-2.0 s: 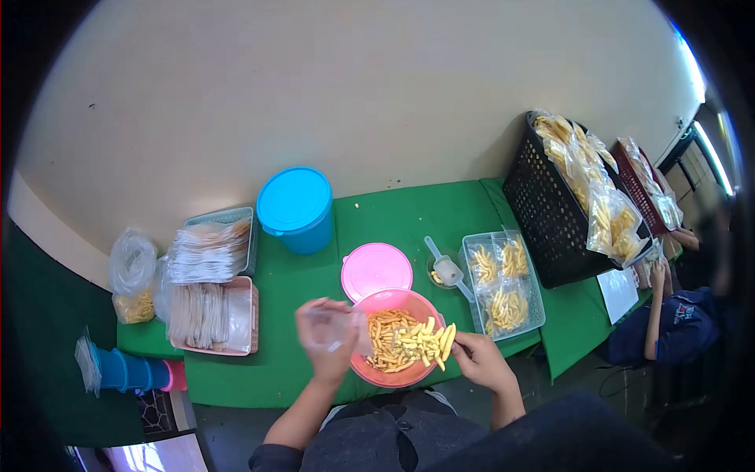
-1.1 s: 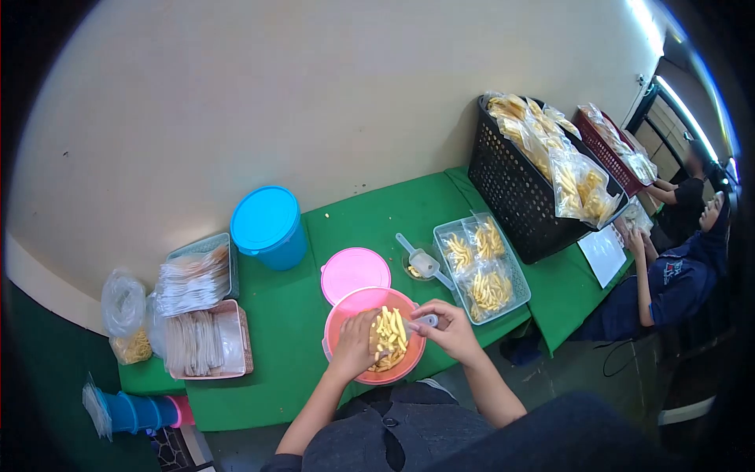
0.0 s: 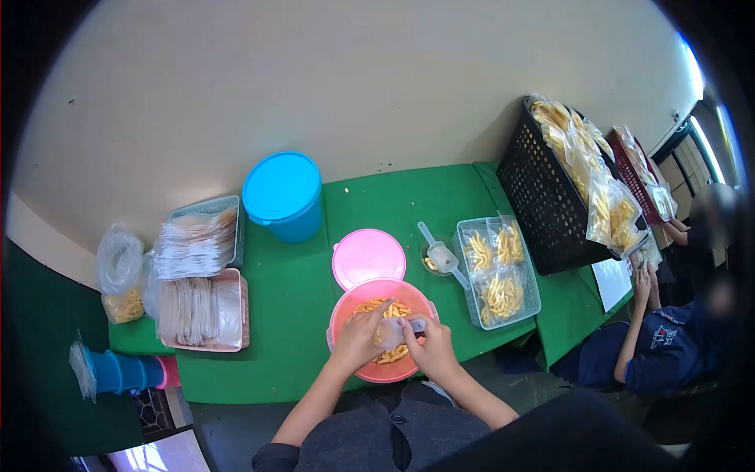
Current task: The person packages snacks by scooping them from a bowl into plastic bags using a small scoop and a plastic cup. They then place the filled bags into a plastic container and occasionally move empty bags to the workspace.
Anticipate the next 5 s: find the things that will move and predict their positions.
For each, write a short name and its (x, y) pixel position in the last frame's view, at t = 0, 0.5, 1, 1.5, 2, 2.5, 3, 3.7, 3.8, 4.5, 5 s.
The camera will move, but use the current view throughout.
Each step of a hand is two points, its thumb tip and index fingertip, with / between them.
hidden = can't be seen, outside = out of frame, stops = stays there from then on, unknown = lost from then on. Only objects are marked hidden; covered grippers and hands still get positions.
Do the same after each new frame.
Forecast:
translucent plastic scoop: (399, 329) (424, 332) (396, 327) (396, 315) (391, 361) (402, 366) (437, 331) (436, 324) (430, 332) hidden hidden
small clear zip bag: (380, 333) (354, 317) (355, 322) (342, 336) (362, 340) (359, 335) (382, 330) (362, 335) (354, 338) (380, 352) (402, 343)
left hand: (389, 341)/(389, 300) (365, 313)/(347, 290) (369, 317)/(345, 291) (360, 337)/(339, 300) (373, 347)/(367, 312) (376, 335)/(358, 302) (391, 335)/(376, 294) (376, 331)/(348, 313) (355, 325)/(331, 313) (370, 324)/(370, 318) (390, 321)/(392, 315)
right hand: (411, 322)/(410, 321) (440, 289)/(431, 297) (383, 328)/(382, 331) (398, 323)/(395, 317) (398, 359)/(386, 356) (425, 362)/(415, 355) (481, 330)/(475, 322) (467, 339)/(467, 322) (450, 338)/(446, 323) (385, 322)/(382, 321) (421, 313)/(411, 321)

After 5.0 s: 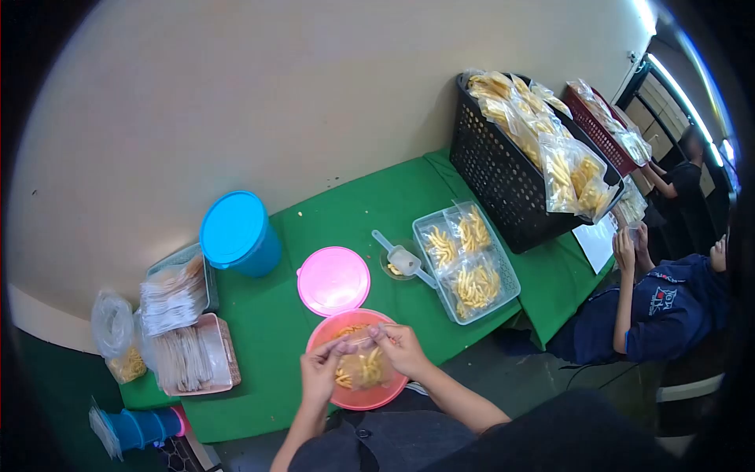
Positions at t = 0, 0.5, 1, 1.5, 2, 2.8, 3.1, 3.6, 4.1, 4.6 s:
small clear zip bag: (361, 362) (442, 291) (480, 294) (471, 287) (467, 289) stops
small clear zip bag: hidden hidden hidden hidden hidden hidden hidden (218, 349) (178, 367) (324, 359)
left hand: (345, 343)/(348, 336) (467, 316)/(446, 285) (460, 288)/(461, 279) (421, 295)/(427, 286) (388, 326)/(395, 313) (225, 396)/(221, 388) (224, 376)/(216, 372) (232, 371)/(228, 368) (186, 377)/(182, 372) (328, 399)/(315, 367)
right hand: (371, 331)/(366, 340) (463, 298)/(462, 279) (488, 259)/(480, 263) (482, 291)/(494, 265) (462, 315)/(462, 285) (353, 377)/(326, 349) (326, 390)/(305, 366) (354, 354)/(341, 337) (367, 321)/(356, 312) (344, 354)/(337, 351)

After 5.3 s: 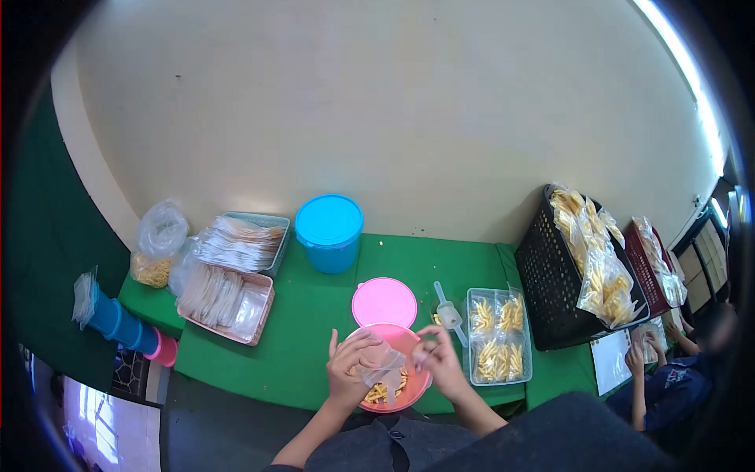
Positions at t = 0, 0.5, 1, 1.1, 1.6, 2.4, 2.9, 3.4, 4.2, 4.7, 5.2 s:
translucent plastic scoop: (390, 387) hidden hidden hidden (390, 387) (382, 347) (366, 366) (407, 359) (405, 349) (409, 344) (392, 374)
small clear zip bag: (380, 366) (392, 362) (374, 372) (363, 375) (334, 352) (333, 349) (332, 350) (325, 341) (387, 356) (385, 361) (353, 338)
left hand: (388, 365)/(373, 370) (399, 381)/(394, 357) (396, 382)/(375, 358) (390, 381)/(367, 359) (349, 358)/(326, 344) (346, 351)/(331, 336) (346, 351)/(332, 336) (345, 338)/(321, 319) (408, 367)/(399, 341) (401, 357)/(394, 339) (367, 330)/(354, 321)
right hand: (419, 351)/(421, 335) (389, 375)/(394, 343) (378, 388)/(385, 340) (374, 392)/(374, 349) (369, 376)/(373, 349) (389, 355)/(387, 343) (380, 372)/(381, 372) (426, 350)/(420, 347) (423, 335)/(419, 319) (434, 329)/(427, 323) (403, 370)/(391, 367)

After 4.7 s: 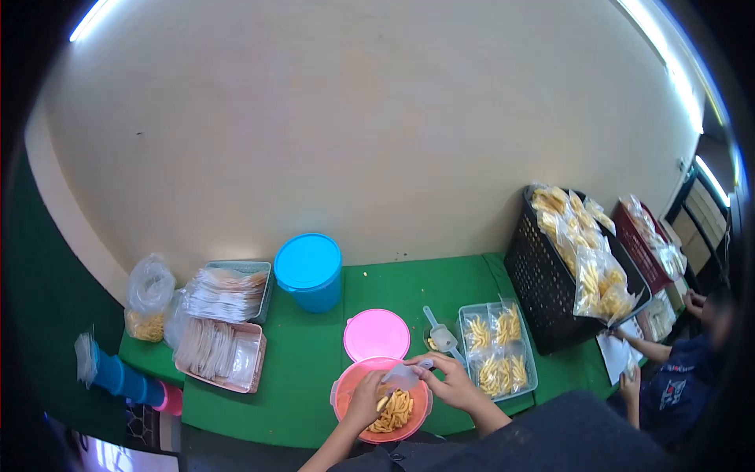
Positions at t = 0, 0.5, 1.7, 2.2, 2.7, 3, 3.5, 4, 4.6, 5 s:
translucent plastic scoop: (403, 376) (394, 405) (381, 401) (425, 382) (424, 397) (426, 387) (397, 403) (395, 405) stops
small clear zip bag: (380, 399) (344, 382) (297, 389) (319, 395) (386, 403) (370, 390) (360, 390) (434, 391) (509, 372) (488, 333)
left hand: (396, 393)/(386, 376) (355, 373)/(341, 365) (304, 387)/(247, 364) (340, 397)/(297, 364) (405, 413)/(389, 369) (385, 396)/(355, 358) (357, 395)/(327, 358) (427, 383)/(426, 370) (442, 359)/(445, 347) (380, 353)/(385, 349)
right hand: (419, 370)/(412, 364) (398, 406)/(386, 405) (383, 386)/(377, 388) (456, 353)/(448, 350) (449, 382)/(447, 376) (452, 373)/(449, 368) (402, 390)/(398, 375) (440, 381)/(439, 373) (521, 347)/(519, 346) (493, 341)/(508, 328)

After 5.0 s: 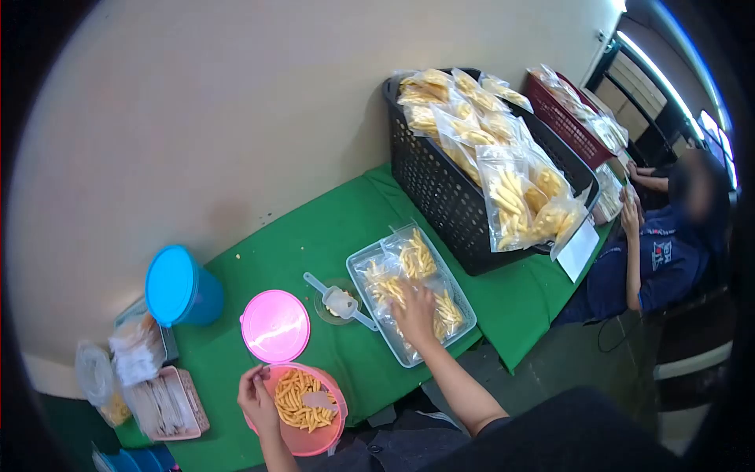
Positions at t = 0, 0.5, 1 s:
left hand: (258, 374)/(262, 366) (186, 427)/(176, 420) (179, 415)/(152, 412)
right hand: (395, 297)/(410, 274) (344, 313)/(345, 283) (262, 416)/(237, 399)

